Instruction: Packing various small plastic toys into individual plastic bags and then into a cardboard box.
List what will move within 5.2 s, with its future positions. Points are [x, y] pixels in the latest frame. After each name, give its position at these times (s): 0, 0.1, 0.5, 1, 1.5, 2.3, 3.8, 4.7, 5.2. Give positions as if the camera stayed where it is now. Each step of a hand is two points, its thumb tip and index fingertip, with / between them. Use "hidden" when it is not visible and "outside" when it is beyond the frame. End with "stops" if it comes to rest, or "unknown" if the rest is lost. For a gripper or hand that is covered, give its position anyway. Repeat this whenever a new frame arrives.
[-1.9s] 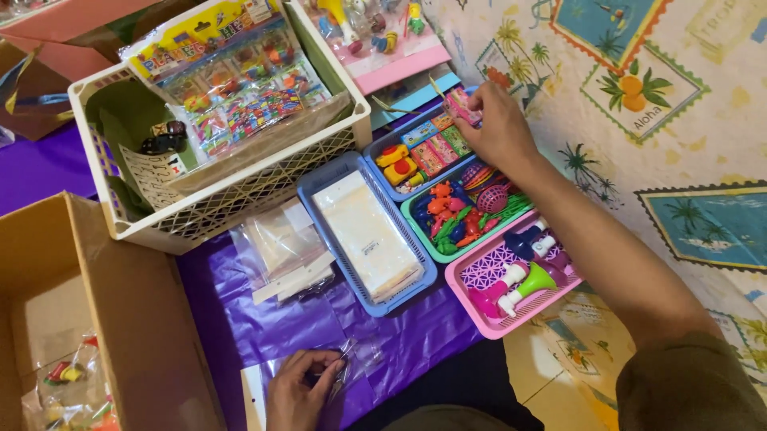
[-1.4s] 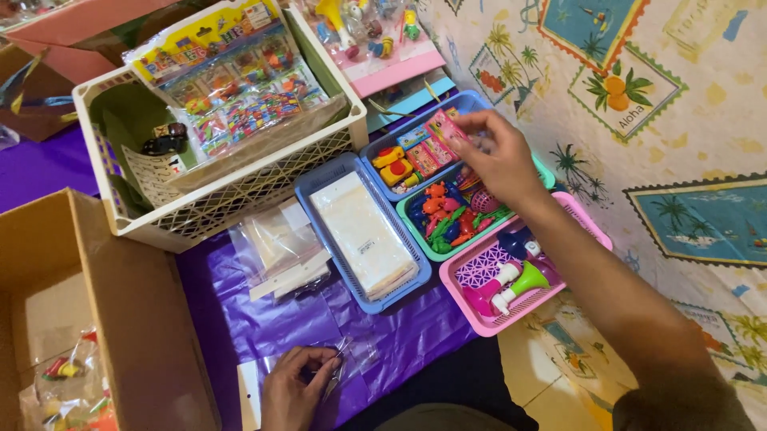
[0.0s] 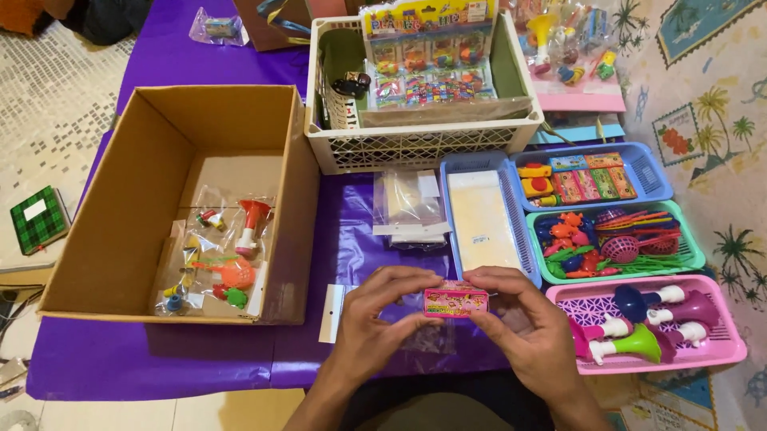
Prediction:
small pink toy bus: [455, 303] [456, 299] [450, 298] [448, 298] [451, 297] [448, 296] [447, 307] [444, 309] [458, 321]
left hand: [441, 324]/[435, 277] [438, 325]/[432, 273] [424, 309]/[427, 281] [432, 323]/[425, 279] [427, 306]/[430, 281] [421, 309]/[407, 259] [431, 321]/[408, 261] [444, 319]/[432, 267] [454, 335]/[445, 302]
right hand: [475, 316]/[473, 283] [472, 317]/[475, 282] [469, 319]/[472, 284] [466, 319]/[469, 297] [470, 317]/[475, 290] [469, 312]/[470, 284] [467, 318]/[461, 286] [439, 341]/[459, 283] [477, 310]/[450, 283]

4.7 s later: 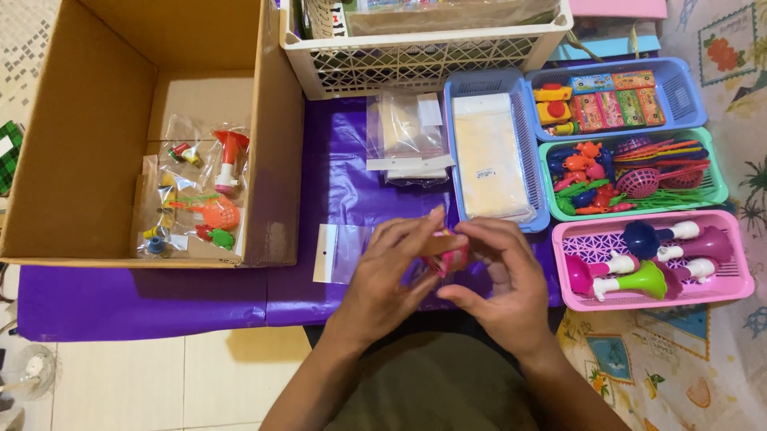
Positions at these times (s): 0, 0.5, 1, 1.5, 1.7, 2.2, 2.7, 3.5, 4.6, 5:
small pink toy bus: [447, 254] [462, 266] [458, 255] [451, 240] [449, 256] [445, 261] [443, 256] [462, 248] [431, 264] [426, 269]
clear plastic bag with white header: [354, 255] [354, 255] [354, 255] [354, 255] [354, 255] [354, 255] [354, 255] [373, 254] [382, 247] [393, 236]
left hand: [446, 264]/[435, 208] [458, 283]/[449, 248] [450, 269]/[451, 253] [429, 264]/[444, 256] [434, 273]/[432, 229] [435, 263]/[441, 250] [410, 259]/[430, 236] [421, 271]/[419, 266] [419, 267]/[418, 265] [425, 272]/[422, 270]
right hand: [440, 287]/[465, 225] [483, 254]/[453, 224] [479, 249]/[450, 219] [463, 261]/[460, 218] [450, 268]/[454, 232] [454, 268]/[450, 233] [442, 277]/[456, 222] [471, 261]/[475, 242] [443, 275]/[443, 244] [431, 288]/[432, 249]

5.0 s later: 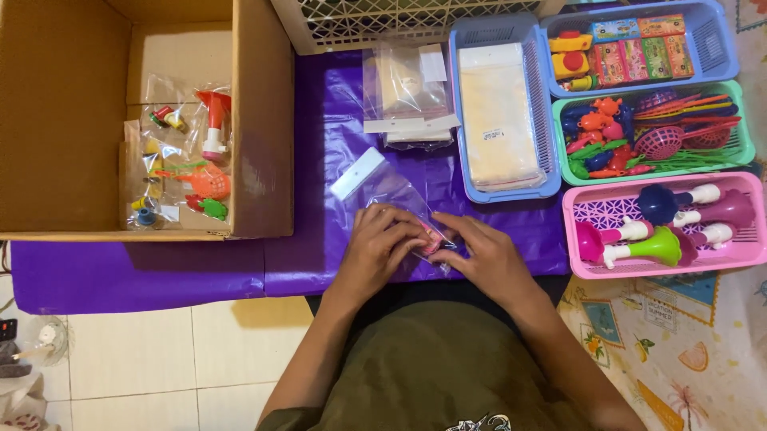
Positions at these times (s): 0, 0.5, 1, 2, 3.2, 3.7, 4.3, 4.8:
small pink toy bus: [427, 238] [415, 228] [409, 212] [396, 197] hidden [403, 246] [407, 240] [418, 244]
clear plastic bag with white header: [391, 204] [402, 205] [405, 207] [396, 207] [427, 244] [428, 235] [423, 219] [424, 229]
left hand: [425, 241]/[422, 239] [430, 272]/[405, 221] [418, 266]/[383, 198] [422, 270]/[395, 201] [435, 314]/[472, 209] [436, 283]/[433, 212] [444, 261]/[417, 208] [408, 225]/[419, 212]
right hand: [432, 258]/[433, 217] [426, 255]/[434, 228] [417, 233]/[417, 214] [414, 225]/[436, 237] [461, 256]/[439, 250] [503, 240]/[505, 173] [432, 240]/[442, 222] [451, 228]/[454, 230]

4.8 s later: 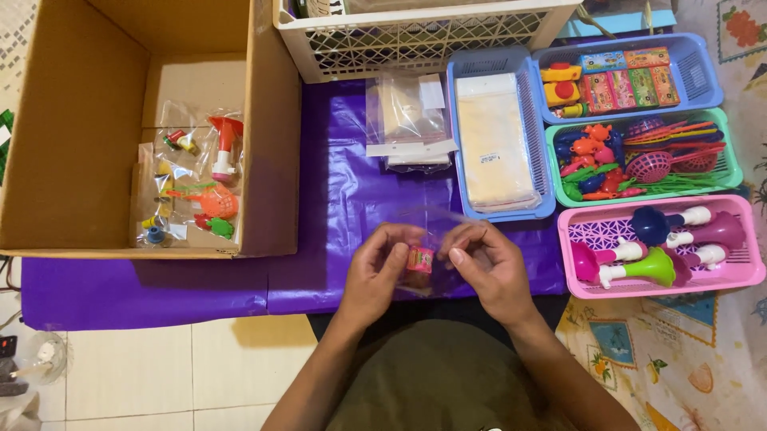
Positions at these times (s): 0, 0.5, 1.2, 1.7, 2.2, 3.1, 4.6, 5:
small pink toy bus: [418, 263] [414, 288] [407, 275] [416, 277] [438, 287] [402, 284] stops
clear plastic bag with white header: [424, 249] [414, 257] [408, 251] [415, 255] [437, 265] [386, 262] [391, 274] [388, 275]
left hand: [409, 245]/[420, 232] [400, 240]/[399, 231] [386, 236]/[398, 238] [390, 240]/[404, 241] [415, 254]/[426, 259] [368, 239]/[355, 216] [370, 248]/[370, 244] [369, 249]/[370, 245]
right hand: [450, 248]/[453, 250] [449, 251]/[453, 255] [440, 242]/[442, 244] [451, 234]/[454, 235] [477, 245]/[479, 245] [404, 227]/[410, 213] [366, 224]/[369, 228] [363, 222]/[369, 215]

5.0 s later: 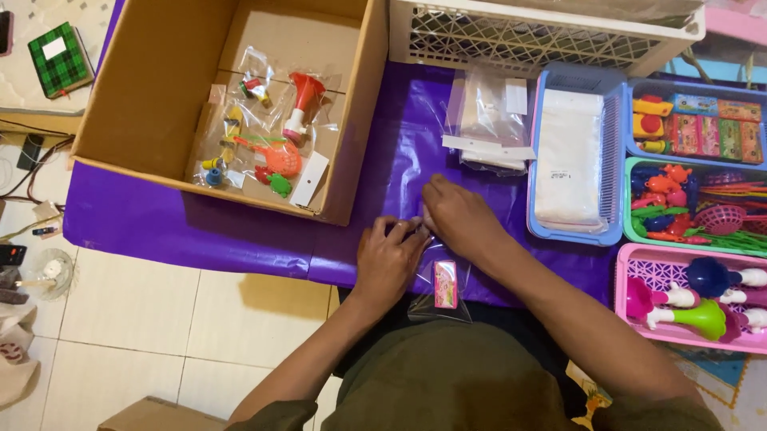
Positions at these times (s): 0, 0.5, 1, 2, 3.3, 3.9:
thin clear adhesive backing strip: [428, 223] [498, 187] [429, 140] hidden hidden hidden
left hand: [427, 239]/[428, 235] [427, 239]/[428, 231] [423, 233]/[426, 225] [415, 219]/[399, 182] [427, 221]/[423, 189] [427, 221]/[419, 194]
right hand: [424, 211]/[432, 205] [519, 145]/[519, 146] [432, 122]/[438, 119] [466, 112]/[447, 93] [459, 220]/[462, 199] [459, 221]/[456, 201]

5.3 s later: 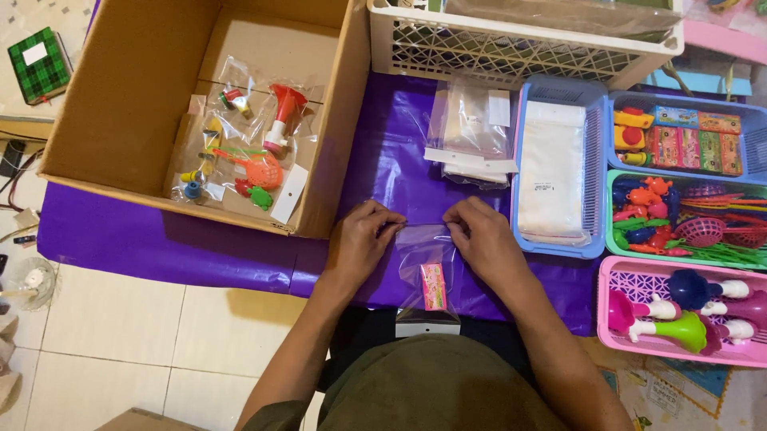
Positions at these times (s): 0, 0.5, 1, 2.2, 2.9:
left hand: [402, 227]/[405, 222] [401, 226]/[403, 229] [399, 230]/[399, 235] [396, 238]/[399, 236] [389, 248]/[402, 232]
right hand: [453, 227]/[446, 221] [455, 229]/[446, 227] [453, 235]/[447, 235] [453, 239]/[446, 236] [475, 262]/[449, 231]

